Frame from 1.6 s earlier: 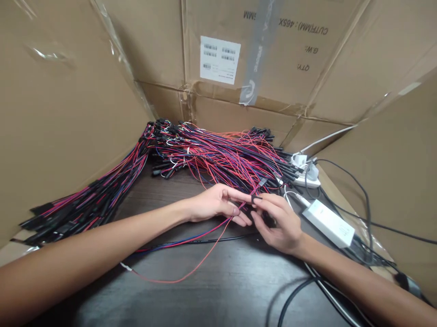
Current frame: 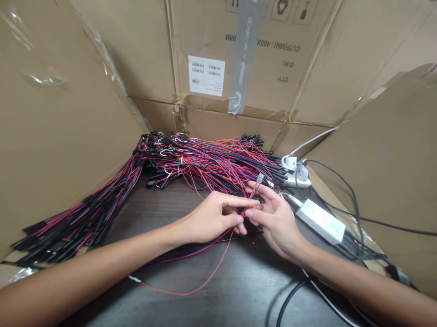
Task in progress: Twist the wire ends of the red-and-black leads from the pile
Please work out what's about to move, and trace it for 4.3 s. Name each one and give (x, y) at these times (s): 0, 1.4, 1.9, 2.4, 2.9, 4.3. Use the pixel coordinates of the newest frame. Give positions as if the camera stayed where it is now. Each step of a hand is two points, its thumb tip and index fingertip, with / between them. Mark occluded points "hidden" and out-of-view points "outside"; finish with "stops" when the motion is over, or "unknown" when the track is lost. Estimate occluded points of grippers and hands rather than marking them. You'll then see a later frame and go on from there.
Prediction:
red, purple and black wire lead with connectors: (230, 231) (231, 230) (228, 221) (227, 222) (230, 231) (226, 227)
left hand: (246, 220)/(260, 202) (246, 224)/(260, 204) (242, 209)/(252, 185) (239, 209)/(251, 186) (249, 217)/(257, 191) (240, 213)/(251, 191)
right hand: (245, 213)/(251, 185) (245, 211)/(248, 184) (254, 197)/(254, 177) (250, 203)/(246, 198) (242, 212)/(246, 215) (250, 210)/(246, 202)

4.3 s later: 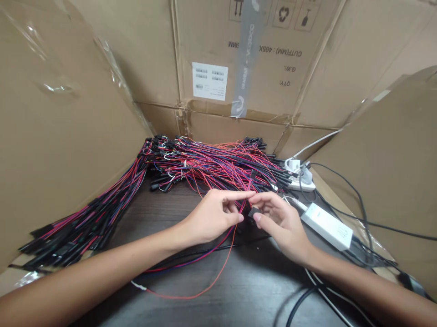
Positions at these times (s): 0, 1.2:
red, purple and black wire lead with connectors: (231, 232) (230, 240)
left hand: (244, 217)/(255, 194) (246, 226)/(264, 207)
right hand: (254, 214)/(251, 205) (251, 220)/(245, 217)

